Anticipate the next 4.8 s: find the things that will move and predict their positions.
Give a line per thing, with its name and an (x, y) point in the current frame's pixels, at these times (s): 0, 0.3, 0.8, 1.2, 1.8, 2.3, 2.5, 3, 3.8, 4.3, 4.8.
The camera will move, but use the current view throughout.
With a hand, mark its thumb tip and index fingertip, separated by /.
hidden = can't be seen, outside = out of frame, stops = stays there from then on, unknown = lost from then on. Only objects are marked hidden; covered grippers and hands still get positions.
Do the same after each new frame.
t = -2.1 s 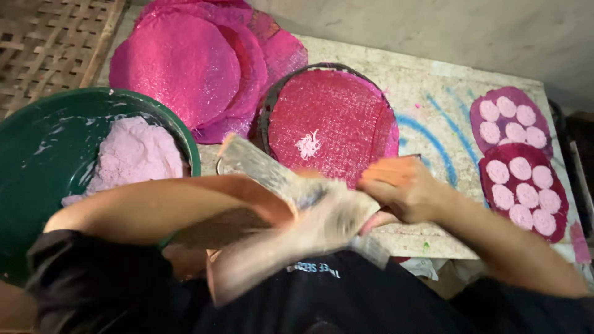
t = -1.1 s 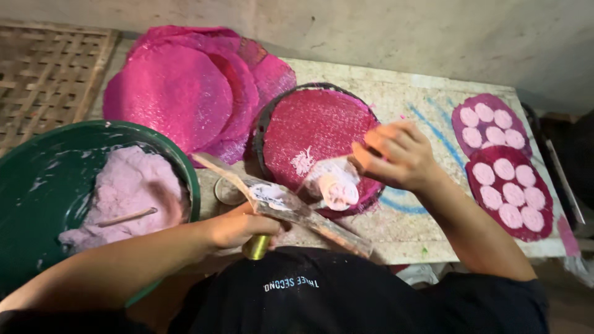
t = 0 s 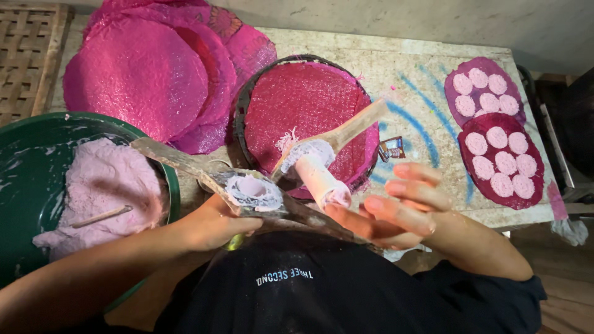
wooden dough press with brass nozzle and white plunger: (258, 197) (248, 193) (39, 245) outside outside outside outside outside outside outside outside
thin wooden spatula stick: (102, 217) (102, 217) (102, 217) (65, 216) (80, 257) (94, 293) (78, 305) (135, 271) (167, 279) (149, 264) (257, 305)
left hand: (258, 224)/(269, 201) (250, 222)/(259, 202) (70, 226)/(41, 215) outside (9, 302)/outside outside outside outside (20, 271)/outside outside outside
right hand: (337, 204)/(338, 219) (323, 198)/(332, 213) (215, 168)/(198, 156) (90, 222)/(89, 207) (105, 286)/(64, 276) (137, 307)/(96, 287) (153, 318)/(104, 304) (158, 288)/(164, 288) (207, 316)/(210, 304) (179, 291)/(181, 297) (282, 321)/(273, 312)

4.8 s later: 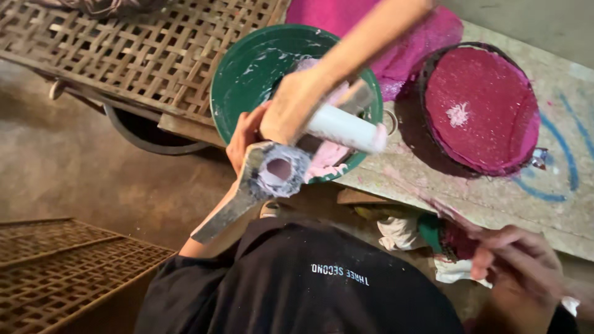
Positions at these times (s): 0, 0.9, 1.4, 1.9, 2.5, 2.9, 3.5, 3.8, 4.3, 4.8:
wooden dough press with brass nozzle and white plunger: (280, 165) (303, 164) (301, 161) (299, 159) (285, 152) (279, 124) (301, 124) (295, 126) (317, 142) (310, 171)
thin wooden spatula stick: (478, 233) (349, 241) (358, 217) (367, 221) (382, 238) (474, 195) (414, 220) (420, 202) (394, 182) (435, 194)
left hand: (284, 131)/(262, 104) (301, 129)/(291, 107) (304, 131)/(291, 101) (305, 125)/(293, 98) (290, 124)/(274, 94) (304, 144)/(311, 125) (322, 145)/(329, 118) (317, 144)/(324, 114) (329, 171)/(338, 143) (323, 152)/(311, 124)
right hand: (516, 248)/(493, 243) (340, 225)/(342, 221) (340, 200)/(340, 199) (341, 214)/(335, 206) (414, 269)/(438, 264) (531, 209)/(540, 203) (415, 251)/(425, 246) (418, 206)/(425, 207) (375, 174)/(377, 151) (422, 178)/(425, 180)

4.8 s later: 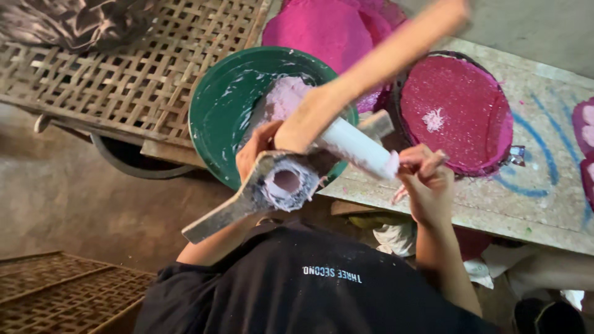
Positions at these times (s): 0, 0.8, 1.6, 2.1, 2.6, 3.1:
wooden dough press with brass nozzle and white plunger: (290, 172) (238, 101) (280, 100) (270, 103) (272, 97) (237, 119)
thin wooden spatula stick: (410, 183) (354, 183) (361, 228) (322, 187) (390, 196) (400, 213)
left hand: (300, 152)/(287, 127) (253, 106)/(279, 83) (287, 112)/(319, 96) (281, 113)/(302, 99) (284, 112)/(310, 91) (254, 142)/(267, 119)
right hand: (397, 169)/(400, 170) (353, 165)/(350, 166) (344, 230)/(338, 183) (321, 192)/(316, 159) (356, 197)/(378, 197) (399, 207)/(391, 210)

